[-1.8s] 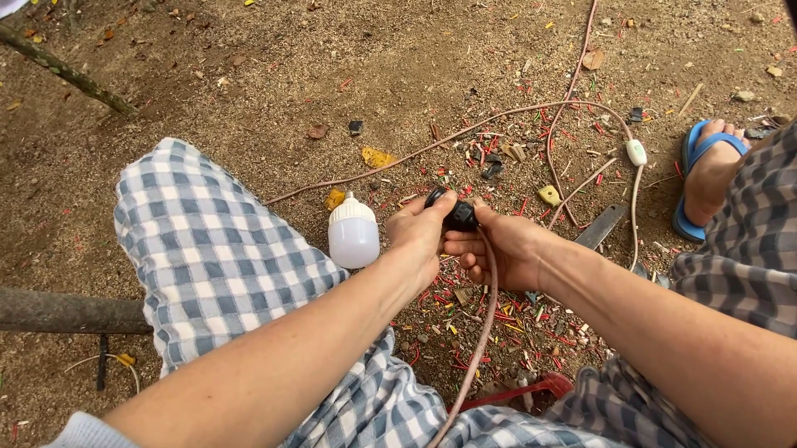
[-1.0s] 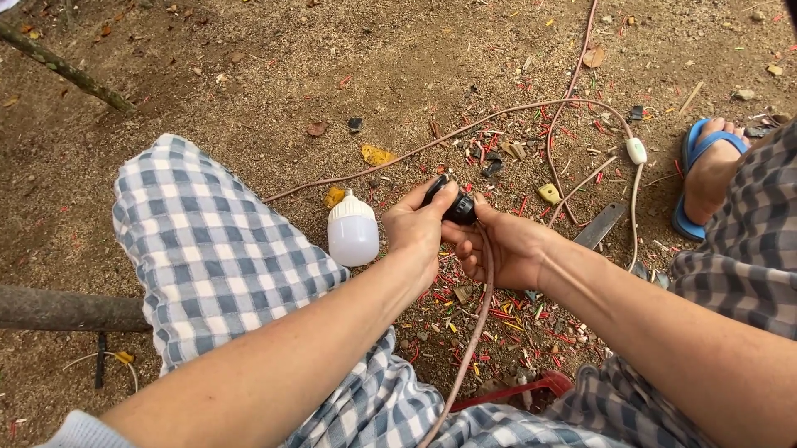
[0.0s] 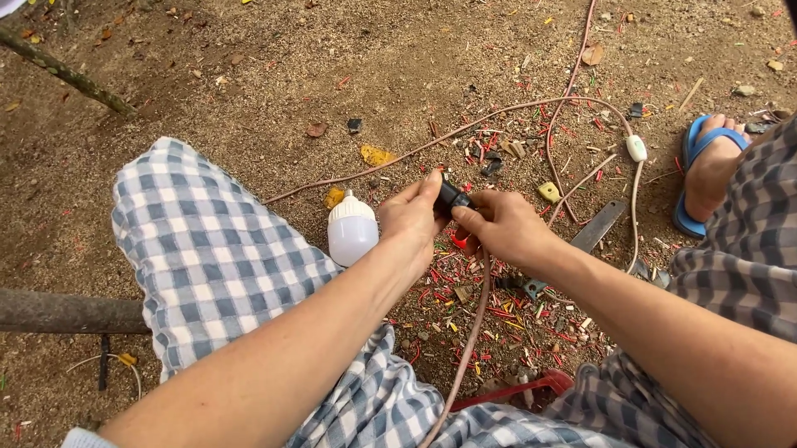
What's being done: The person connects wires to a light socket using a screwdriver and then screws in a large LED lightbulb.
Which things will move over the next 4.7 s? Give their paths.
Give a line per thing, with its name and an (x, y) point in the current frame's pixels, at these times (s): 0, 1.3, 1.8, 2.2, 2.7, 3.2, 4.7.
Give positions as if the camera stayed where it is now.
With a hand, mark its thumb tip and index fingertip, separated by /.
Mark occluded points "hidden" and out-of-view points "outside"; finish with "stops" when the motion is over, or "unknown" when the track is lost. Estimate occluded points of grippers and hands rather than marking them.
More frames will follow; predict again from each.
black light socket with pink cord: (452, 199) (455, 196) (461, 178) (458, 184) (454, 183) (456, 195) (454, 207)
left hand: (434, 170)/(434, 177) (441, 170)/(442, 173) (446, 154)/(448, 146) (439, 158)/(458, 139) (431, 143)/(451, 145) (446, 148)/(461, 155) (427, 183)/(442, 189)
right hand: (461, 211)/(469, 208) (458, 210)/(476, 218) (484, 166)/(456, 210) (483, 171)/(458, 211) (479, 169)/(452, 207) (477, 176)/(451, 213) (448, 210)/(470, 227)

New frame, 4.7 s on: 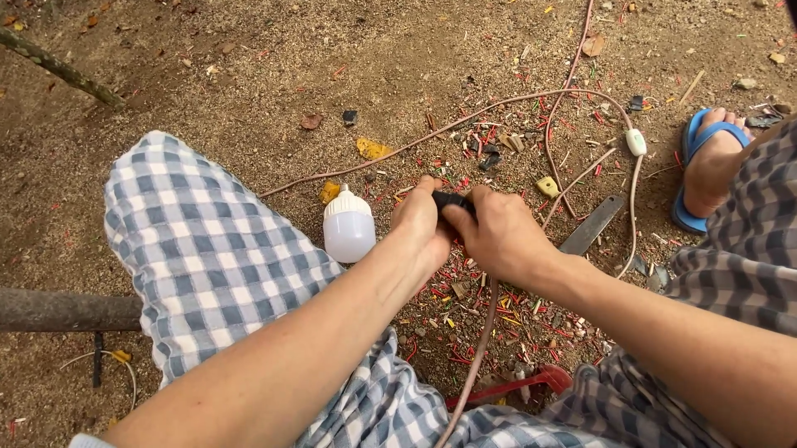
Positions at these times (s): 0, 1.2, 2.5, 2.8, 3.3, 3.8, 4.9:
black light socket with pink cord: (452, 203) (454, 203) (459, 216) (466, 216) (475, 235) (475, 224) (469, 218)
left hand: (425, 178)/(439, 184) (465, 168)/(452, 179) (463, 187)/(476, 190) (474, 193)/(472, 199) (476, 219)/(479, 210) (477, 208)/(483, 186) (480, 180)/(476, 196)
right hand: (446, 206)/(468, 223) (451, 217)/(458, 259) (453, 222)/(459, 255) (448, 230)/(459, 248) (455, 260)/(465, 272) (450, 244)/(462, 249) (446, 242)/(457, 243)

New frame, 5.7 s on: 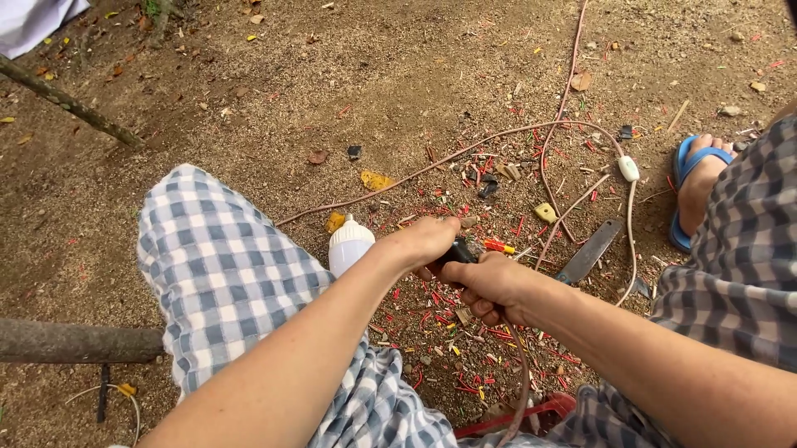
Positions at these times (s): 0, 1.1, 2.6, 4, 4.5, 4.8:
black light socket with pink cord: (457, 254) (458, 245) (460, 249) (458, 247) (448, 234) (464, 244)
left hand: (458, 223)/(447, 243) (474, 224)/(460, 256) (464, 234)/(443, 268) (470, 227)/(452, 259) (412, 182)/(403, 215) (329, 211)/(294, 202)
right hand: (447, 279)/(460, 286) (437, 266)/(447, 270) (439, 270)/(446, 275) (439, 267)/(445, 271) (462, 238)/(455, 259) (468, 239)/(459, 265)

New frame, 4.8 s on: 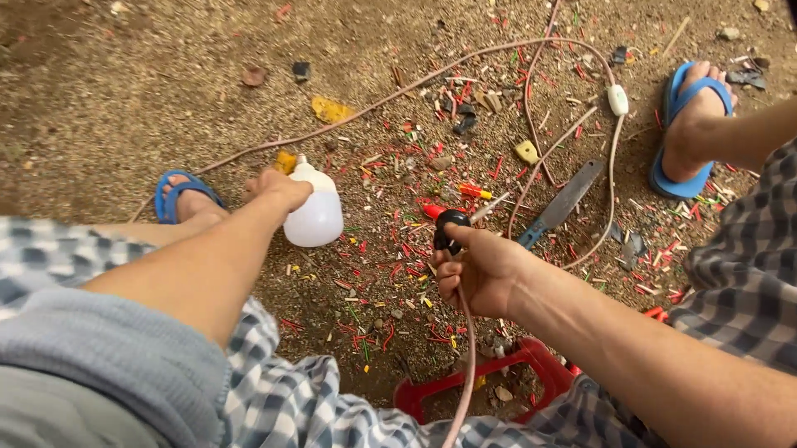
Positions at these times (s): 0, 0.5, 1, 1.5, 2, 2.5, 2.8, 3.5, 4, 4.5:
black light socket with pink cord: (451, 229) (416, 215) (417, 217) (538, 136) (532, 149) (509, 129) (494, 152) (429, 193) (431, 203) (439, 210)
large white LED bulb: (313, 207) (270, 204) (289, 177) (445, 176) (444, 170) (415, 141) (357, 117) (351, 138) (378, 137) (395, 145)
left hand: (312, 191)/(275, 181) (299, 188)/(231, 187) (320, 170)/(257, 163) (410, 228)/(445, 115) (415, 210)/(434, 114) (398, 95)/(396, 135) (337, 71)/(353, 111) (330, 95)/(334, 137) (357, 94)/(375, 129) (389, 99)/(383, 138)
right hand: (455, 223)/(445, 251) (425, 204)/(410, 236) (410, 225)/(404, 243) (521, 139)/(518, 162) (508, 167)/(500, 179) (478, 165)/(485, 167) (529, 155)/(471, 177) (438, 201)/(430, 217) (434, 223)/(428, 241) (433, 213)/(438, 231)

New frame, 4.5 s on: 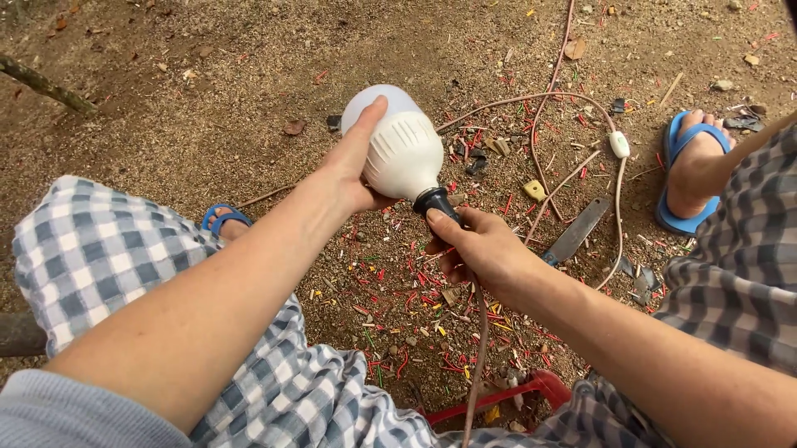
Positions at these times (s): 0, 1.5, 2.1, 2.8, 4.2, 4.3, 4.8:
black light socket with pink cord: (437, 208) (450, 256) (449, 258) (453, 252) (458, 253) stops
large white LED bulb: (394, 143) (413, 155) (413, 161) (406, 162) (411, 164) stops
left hand: (388, 95)/(381, 137) (374, 95)/(379, 113) (389, 92)/(388, 108) (378, 76)/(392, 105) (389, 92)/(392, 114) (387, 94)/(384, 115) (401, 98)/(397, 117)
right hand: (431, 211)/(436, 230) (425, 217)/(432, 240) (423, 219)/(428, 243) (424, 228)/(431, 250) (436, 207)/(440, 237) (434, 208)/(439, 237) (432, 213)/(438, 240)

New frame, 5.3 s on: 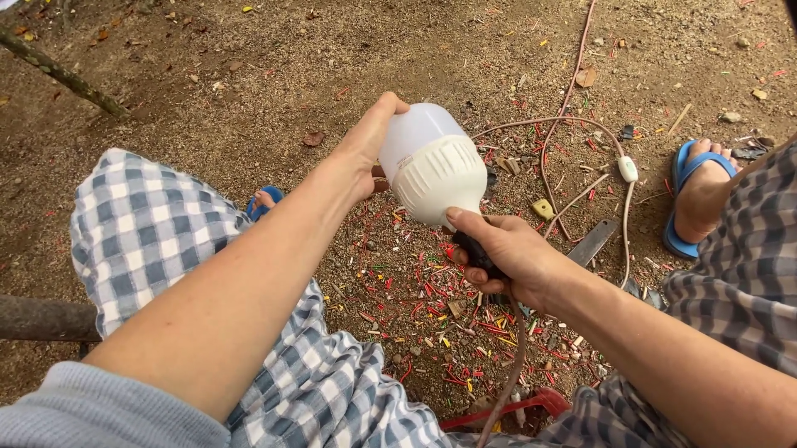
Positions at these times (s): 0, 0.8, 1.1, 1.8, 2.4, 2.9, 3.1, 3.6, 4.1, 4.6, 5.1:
large white LED bulb: (432, 164) (425, 175) (428, 177) (429, 191) (428, 193) (433, 196) (432, 194) (430, 195) (427, 207) (429, 201) (427, 195)
left hand: (418, 103)/(409, 119) (424, 111)/(420, 131) (419, 96)/(418, 131) (417, 130)/(420, 146) (428, 132)/(428, 144) (424, 129)/(425, 151) (433, 125)/(423, 146) (424, 130)/(420, 150) (427, 140)/(422, 159) (423, 142)/(424, 151) (420, 139)/(420, 142)
right hand: (454, 208)/(459, 236) (448, 223)/(456, 248) (451, 225)/(459, 250) (447, 240)/(464, 262) (441, 257)/(463, 268) (448, 261)/(466, 266) (449, 258)/(464, 264) (449, 258)/(465, 265) (449, 261)/(462, 270) (450, 262)/(467, 269) (449, 249)/(460, 266)

